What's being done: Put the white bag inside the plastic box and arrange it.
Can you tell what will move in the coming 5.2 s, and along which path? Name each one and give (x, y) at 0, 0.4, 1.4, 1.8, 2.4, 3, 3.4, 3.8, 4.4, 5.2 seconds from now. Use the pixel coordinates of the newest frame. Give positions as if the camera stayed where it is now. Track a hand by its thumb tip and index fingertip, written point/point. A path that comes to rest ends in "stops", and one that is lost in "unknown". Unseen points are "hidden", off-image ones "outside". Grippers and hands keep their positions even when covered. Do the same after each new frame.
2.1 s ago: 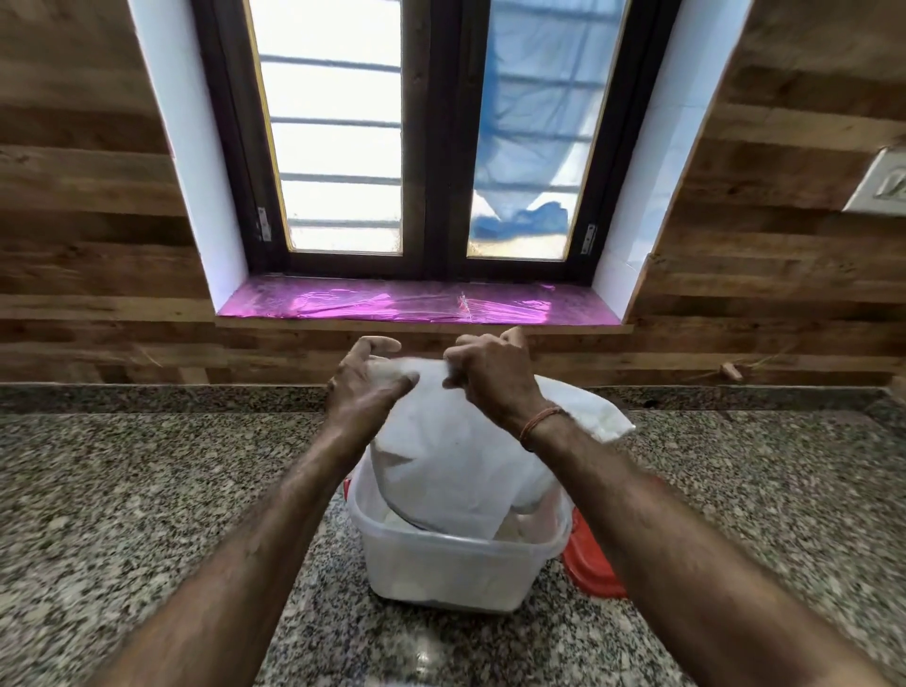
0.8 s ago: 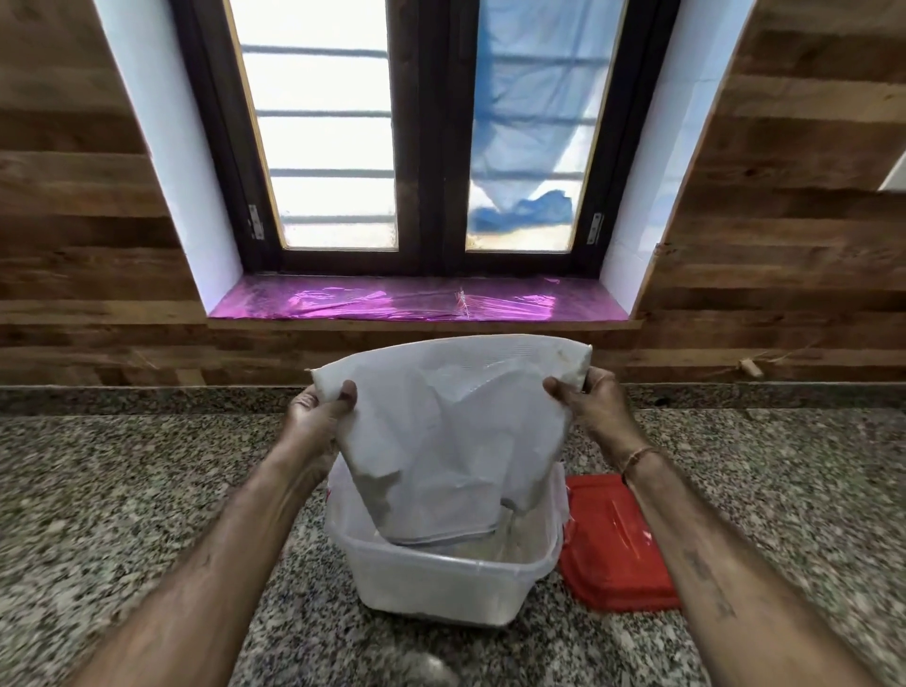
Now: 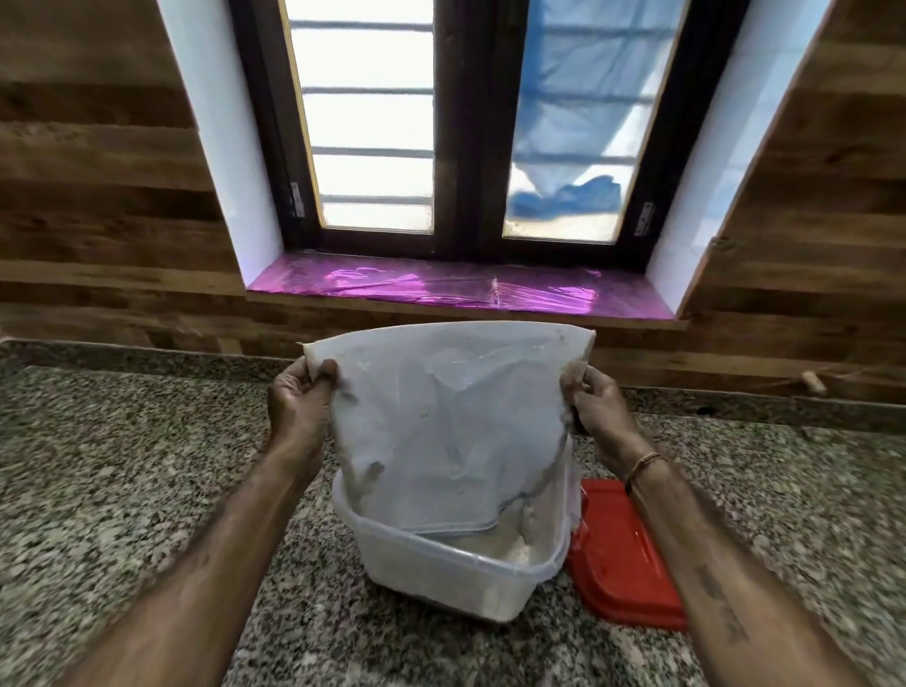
white plastic bag: (444, 422) (456, 430) (495, 435) (489, 437) (485, 452) (478, 431) (462, 434) (454, 418) (463, 404) (473, 402)
left hand: (337, 360)/(340, 363) (337, 364)/(328, 362) (542, 293)/(538, 311) (542, 318)/(539, 323) (558, 336)/(547, 338) (406, 364)/(390, 363) (385, 372)/(333, 335) (381, 400)/(370, 391) (380, 387)/(376, 379) (372, 418)/(366, 409)
right hand: (563, 380)/(558, 384) (565, 401)/(559, 396) (558, 365)/(573, 319) (561, 372)/(580, 335) (553, 394)/(558, 386) (588, 341)/(602, 352) (561, 399)/(564, 392) (549, 424)/(548, 410) (554, 433)/(552, 420) (574, 427)/(569, 416)

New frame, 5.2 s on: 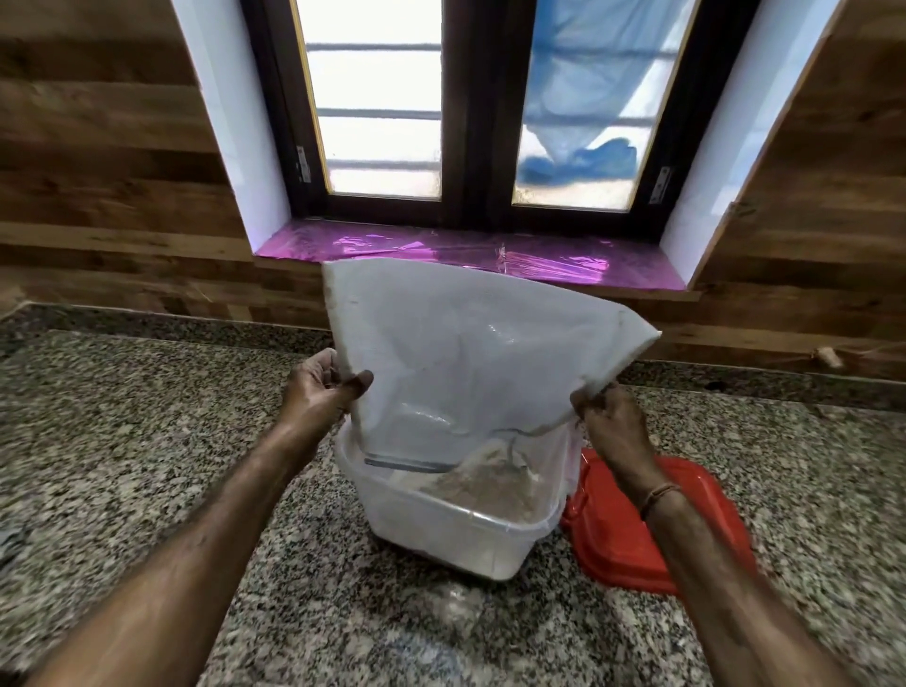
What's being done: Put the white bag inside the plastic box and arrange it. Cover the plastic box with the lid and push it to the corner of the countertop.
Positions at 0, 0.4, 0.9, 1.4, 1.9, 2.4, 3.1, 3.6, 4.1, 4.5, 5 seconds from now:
white plastic bag: (470, 363) (477, 358) (493, 325) (429, 348) (267, 411) (266, 464) (259, 474) (227, 470) stops
red plastic lid: (648, 521) (648, 521) (648, 521) (648, 521) (648, 521) (648, 521) (648, 521) (648, 521) (648, 521) (640, 520) (612, 518)
left hand: (372, 378)/(366, 370) (380, 374)/(372, 376) (376, 316)/(365, 334) (299, 306)/(296, 321) (120, 413)/(100, 420) (134, 492)/(144, 463) (143, 490)/(126, 454) (297, 381)/(271, 351) (598, 444)/(553, 409) (620, 434)/(581, 423) (613, 422)/(579, 419)
right hand: (574, 393)/(569, 382) (563, 408)/(562, 399) (593, 343)/(586, 351) (517, 332)/(504, 342) (322, 377)/(309, 368) (288, 475)/(317, 444) (289, 472)/(324, 445) (323, 364)/(350, 326) (633, 432)/(653, 421) (660, 503)/(704, 488) (668, 520)/(712, 525)

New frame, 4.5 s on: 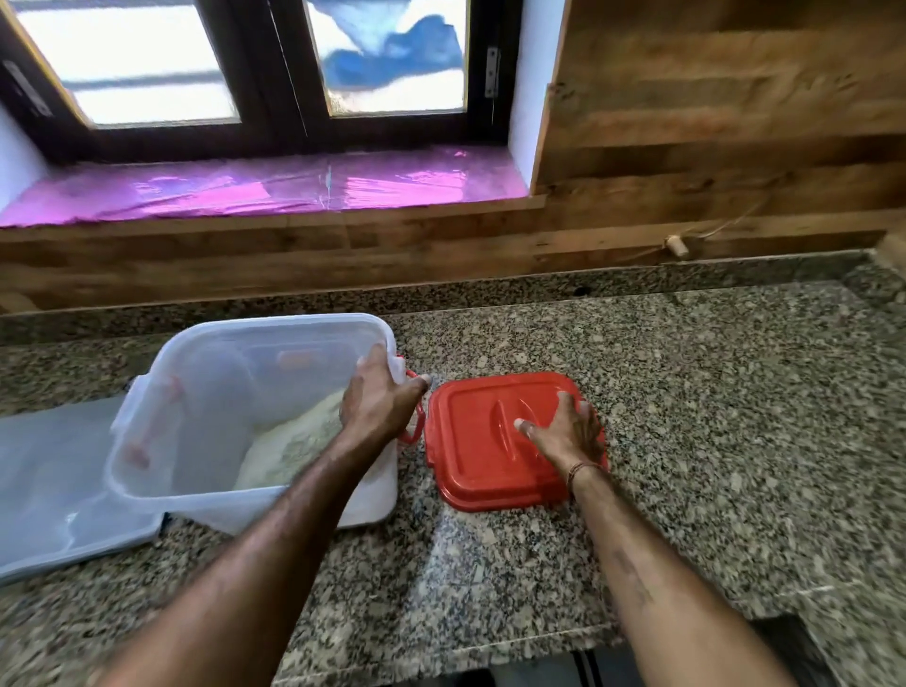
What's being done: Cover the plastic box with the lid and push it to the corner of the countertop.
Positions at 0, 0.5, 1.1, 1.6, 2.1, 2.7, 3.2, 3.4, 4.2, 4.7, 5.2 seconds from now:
translucent plastic box: (262, 425) (262, 425) (262, 425) (262, 425) (262, 425) (262, 425) (262, 425) (262, 425) (298, 472) (320, 361) (321, 359)
red plastic lid: (510, 439) (490, 441) (533, 398) (403, 337) (284, 385) (289, 391) (286, 395) (284, 396) (291, 372) (306, 274) (305, 269)
left hand: (433, 373)/(400, 367) (435, 359)/(402, 362) (444, 347)/(388, 335) (285, 292)/(267, 286) (141, 369)/(134, 374) (157, 370)/(141, 375) (149, 368)/(122, 390) (139, 383)/(86, 391) (176, 345)/(177, 368) (231, 247)/(225, 267) (221, 234)/(217, 254)
right hand: (513, 424)/(557, 399) (527, 436)/(572, 430) (593, 400)/(599, 402) (475, 327)/(489, 322) (327, 352)/(368, 348) (332, 355)/(384, 360) (329, 344)/(401, 367) (350, 349)/(405, 363) (349, 340)/(368, 355) (359, 253)/(373, 272) (354, 240)/(380, 263)

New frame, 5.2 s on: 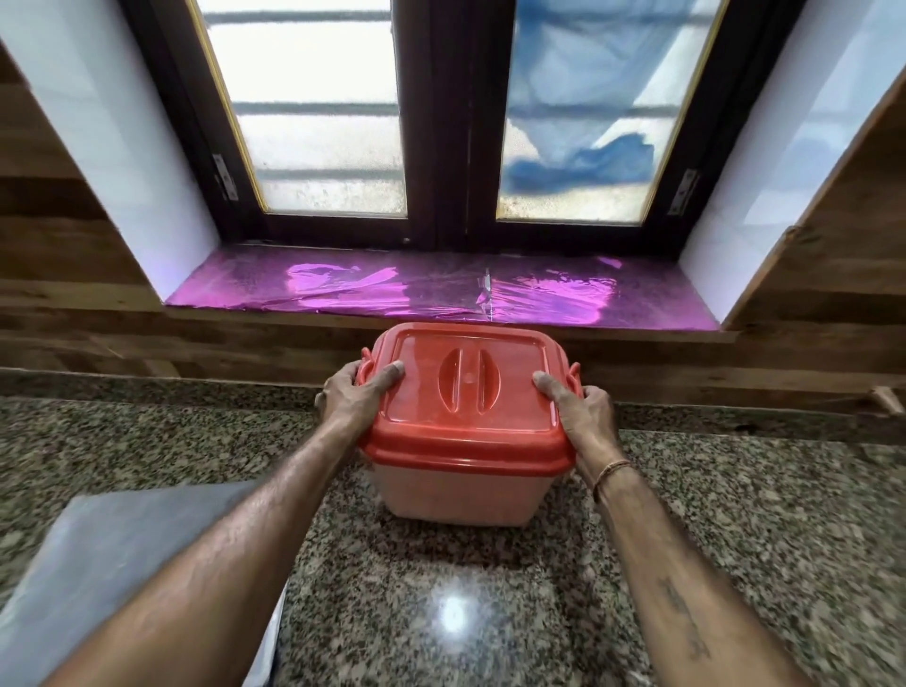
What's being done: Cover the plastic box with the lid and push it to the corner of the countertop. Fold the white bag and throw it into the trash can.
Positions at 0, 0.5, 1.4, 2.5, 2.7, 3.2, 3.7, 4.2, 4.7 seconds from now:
white plastic bag: (127, 555) (127, 555) (205, 615) outside outside (203, 639) outside outside outside
translucent plastic box: (462, 489) (481, 454) stops
left hand: (399, 354)/(376, 361) (195, 544)/(159, 528) outside outside outside outside outside outside outside
right hand: (534, 371)/(549, 394) (320, 532)/(359, 484) (214, 681)/(228, 673) outside (314, 672)/outside (288, 642)/(296, 661) outside outside outside

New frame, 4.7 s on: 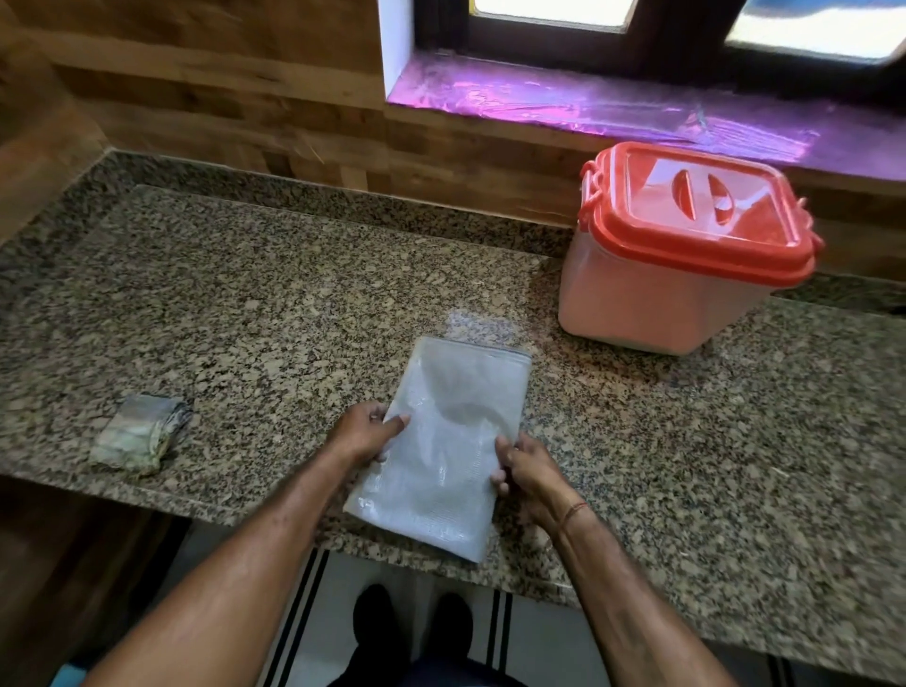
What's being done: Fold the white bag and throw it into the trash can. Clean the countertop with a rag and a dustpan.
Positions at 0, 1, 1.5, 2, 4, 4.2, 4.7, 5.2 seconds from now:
white plastic bag: (447, 445) (163, 555) outside outside outside outside hidden hidden
blue plastic dustpan: (71, 677) (71, 677) (71, 677) (71, 677) (169, 659) (144, 670) outside (228, 622)
left hand: (407, 419)/(395, 419) (66, 567)/(87, 588) outside outside outside outside outside (30, 633)/(19, 602)
right hand: (499, 439)/(487, 439) (221, 522)/(232, 545) outside outside outside outside outside outside

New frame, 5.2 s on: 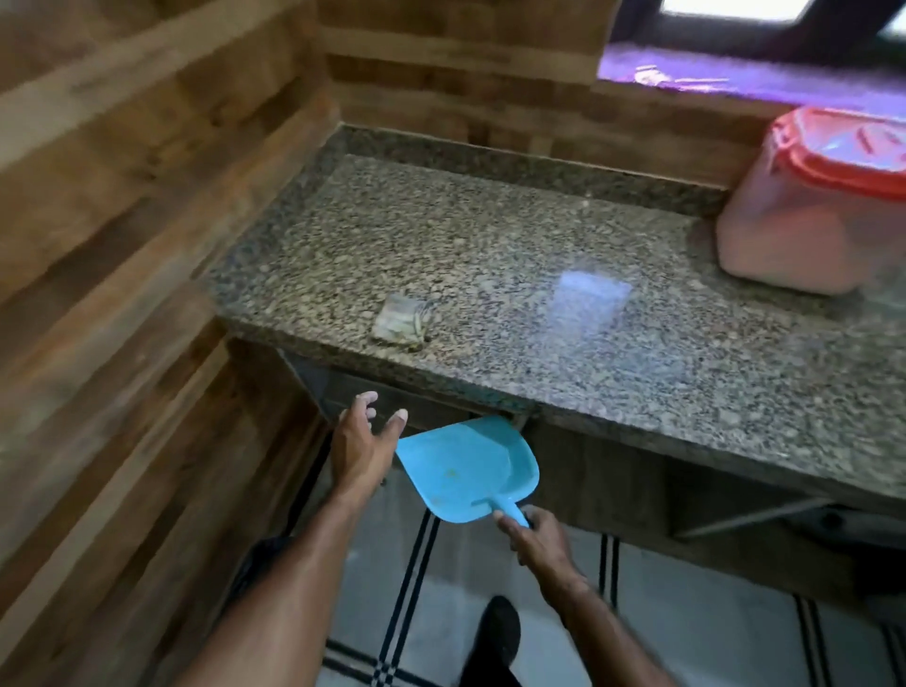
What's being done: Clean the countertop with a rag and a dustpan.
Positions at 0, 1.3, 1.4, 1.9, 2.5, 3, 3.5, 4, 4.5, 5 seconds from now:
small folded rag: (401, 320) (585, 369) (573, 352) (692, 387) (714, 357) (735, 352) (806, 366) (851, 393) (877, 396) outside
blue plastic dustpan: (469, 469) (569, 461) (580, 460) (693, 477) (708, 471) (719, 481) (753, 494) (805, 510) (858, 523) outside
left hand: (403, 414)/(379, 402) (582, 375)/(585, 366) (576, 353)/(567, 352) (679, 401)/(685, 382) (714, 357)/(704, 359) (727, 370)/(737, 356) (805, 376)/(811, 374) (859, 400)/(855, 405) (873, 398)/(874, 403) outside
right hand: (497, 516)/(507, 534) (563, 522)/(567, 545) (580, 528)/(583, 548) (672, 535)/(673, 545) (706, 535)/(707, 542) (722, 554)/(721, 556) (746, 572)/(744, 574) (787, 593)/(783, 592) (846, 613)/(842, 614) (904, 648)/(899, 649)

